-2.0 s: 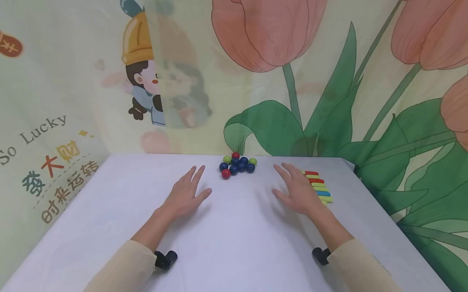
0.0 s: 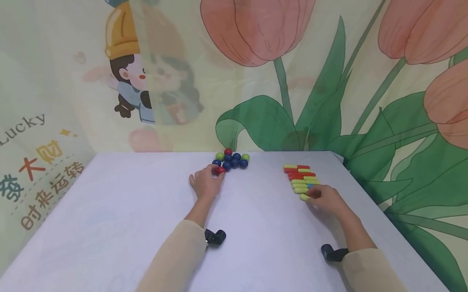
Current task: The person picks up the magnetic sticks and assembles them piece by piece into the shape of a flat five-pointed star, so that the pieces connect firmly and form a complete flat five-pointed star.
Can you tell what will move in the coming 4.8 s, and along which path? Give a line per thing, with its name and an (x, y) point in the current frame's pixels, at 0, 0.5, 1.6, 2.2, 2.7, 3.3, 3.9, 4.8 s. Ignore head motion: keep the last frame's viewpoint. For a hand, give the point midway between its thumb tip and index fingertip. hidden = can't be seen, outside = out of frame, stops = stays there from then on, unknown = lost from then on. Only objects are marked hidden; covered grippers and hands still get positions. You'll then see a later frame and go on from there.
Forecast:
red magnetic ball: (221, 171) (221, 172) (221, 183) (224, 190) stops
yellow-green magnetic stick: (306, 198) (301, 197) (265, 186) (245, 187) (240, 192) stops
left hand: (219, 170) (219, 171) (219, 183) (222, 188) (223, 191) stops
right hand: (306, 199) (300, 198) (262, 186) (243, 187) (236, 192) (237, 195) (245, 186) (250, 167)

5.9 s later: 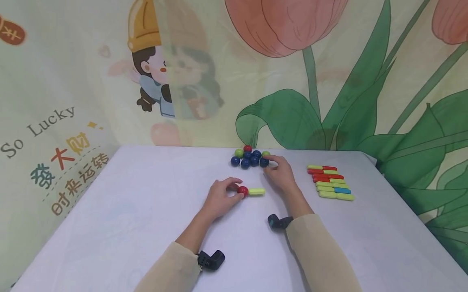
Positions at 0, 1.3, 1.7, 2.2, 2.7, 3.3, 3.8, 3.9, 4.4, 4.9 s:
yellow-green magnetic stick: (257, 191) (237, 179) stops
yellow-green magnetic stick: (328, 195) (328, 195) (327, 196) (325, 193) (300, 183) (259, 189) (253, 191) stops
right hand: (265, 163) (328, 192) (327, 199) (326, 196) (297, 184) (257, 190) (251, 192) (252, 191) (265, 170) (266, 164)

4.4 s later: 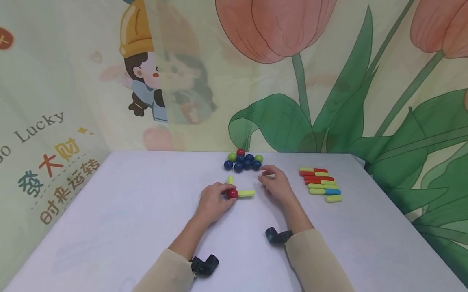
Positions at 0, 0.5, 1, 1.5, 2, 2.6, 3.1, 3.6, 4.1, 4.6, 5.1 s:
yellow-green magnetic stick: (246, 194) (246, 193) (246, 193) (246, 193) (246, 193) (246, 194) (247, 194) (244, 196) (240, 198) (241, 198) (236, 203)
dark blue magnetic ball: (257, 165) (257, 167) (262, 171) (270, 185) (265, 193) (263, 193) (260, 193) (257, 200) (253, 204) (253, 205) (245, 213)
right hand: (258, 173) (259, 167) (261, 170) (268, 183) (261, 191) (259, 191) (258, 192) (257, 198) (254, 202) (254, 203) (258, 176)

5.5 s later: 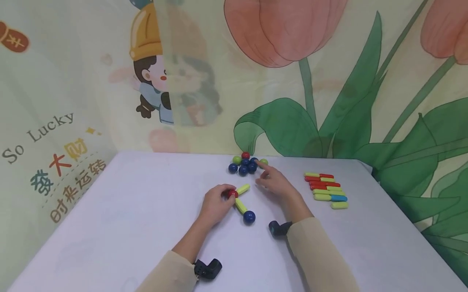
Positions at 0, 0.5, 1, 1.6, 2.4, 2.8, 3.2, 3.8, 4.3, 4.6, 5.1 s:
dark blue magnetic ball: (252, 168) (257, 173) (256, 179) (255, 184) (255, 185) (253, 184) (253, 185) (253, 184) (254, 186) (254, 185) (250, 184)
yellow-green magnetic stick: (339, 205) (339, 205) (339, 205) (339, 205) (339, 205) (339, 205) (339, 206) (334, 207) (326, 190) (311, 180) (273, 185)
right hand: (255, 171) (255, 173) (254, 179) (253, 184) (293, 173) (320, 182) (337, 201) (334, 207) (326, 189) (309, 180) (272, 182)

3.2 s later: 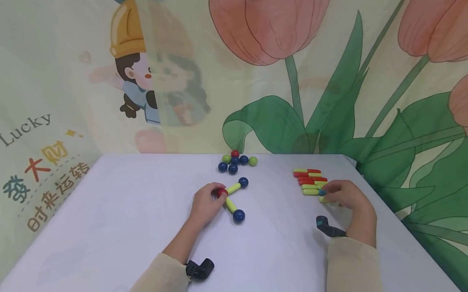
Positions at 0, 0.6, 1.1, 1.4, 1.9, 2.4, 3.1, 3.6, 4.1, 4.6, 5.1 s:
red magnetic ball: (222, 193) (222, 193) (222, 193) (222, 194) (221, 193) (221, 193) (221, 193) (222, 194) (224, 196) (226, 205) (219, 214)
yellow-green magnetic stick: (233, 188) (233, 188) (234, 189) (233, 189) (232, 188) (231, 188) (231, 187) (232, 188) (233, 189) (232, 195) (223, 204)
yellow-green magnetic stick: (230, 205) (230, 206) (230, 206) (230, 206) (230, 205) (230, 205) (230, 205) (232, 206) (236, 207) (239, 212) (234, 219)
dark blue magnetic ball: (239, 216) (239, 216) (237, 217) (238, 217) (238, 215) (240, 215) (239, 215) (242, 216) (247, 215) (252, 219) (248, 224)
dark blue magnetic ball: (244, 182) (243, 182) (244, 184) (244, 183) (241, 182) (240, 181) (240, 180) (240, 181) (240, 180) (237, 185) (227, 189)
yellow-green magnetic stick: (326, 200) (322, 201) (314, 185) (299, 175) (263, 182) (258, 178) (252, 181) (252, 182) (252, 180) (248, 183) (238, 185)
right hand: (324, 195) (321, 201) (314, 184) (298, 175) (262, 179) (257, 176) (253, 178) (252, 182) (252, 179) (248, 182) (239, 183)

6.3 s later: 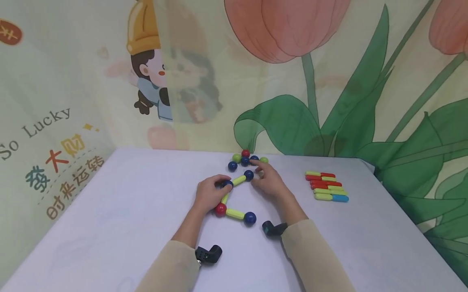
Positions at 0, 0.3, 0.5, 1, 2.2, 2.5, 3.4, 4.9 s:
red magnetic ball: (221, 210) (220, 210) (220, 209) (221, 209) (228, 226) stops
yellow-green magnetic stick: (224, 199) (224, 199) (225, 198) (225, 197) (231, 189) (233, 189) hidden hidden
yellow-green magnetic stick: (235, 214) (235, 214) (235, 214) (235, 213) (244, 223) stops
dark blue magnetic ball: (228, 185) (228, 185) (228, 184) (226, 183) hidden hidden hidden (219, 200)
dark blue magnetic ball: (249, 175) (249, 176) (251, 177) (248, 176) (238, 183) (238, 182) (237, 181) (234, 180)
yellow-green magnetic stick: (323, 197) (323, 197) (323, 197) (323, 197) (322, 196) (322, 197) (269, 186) (246, 183)
right hand: (250, 172) (248, 176) (249, 178) (258, 177) (321, 199) (320, 200) (266, 184) (254, 198)

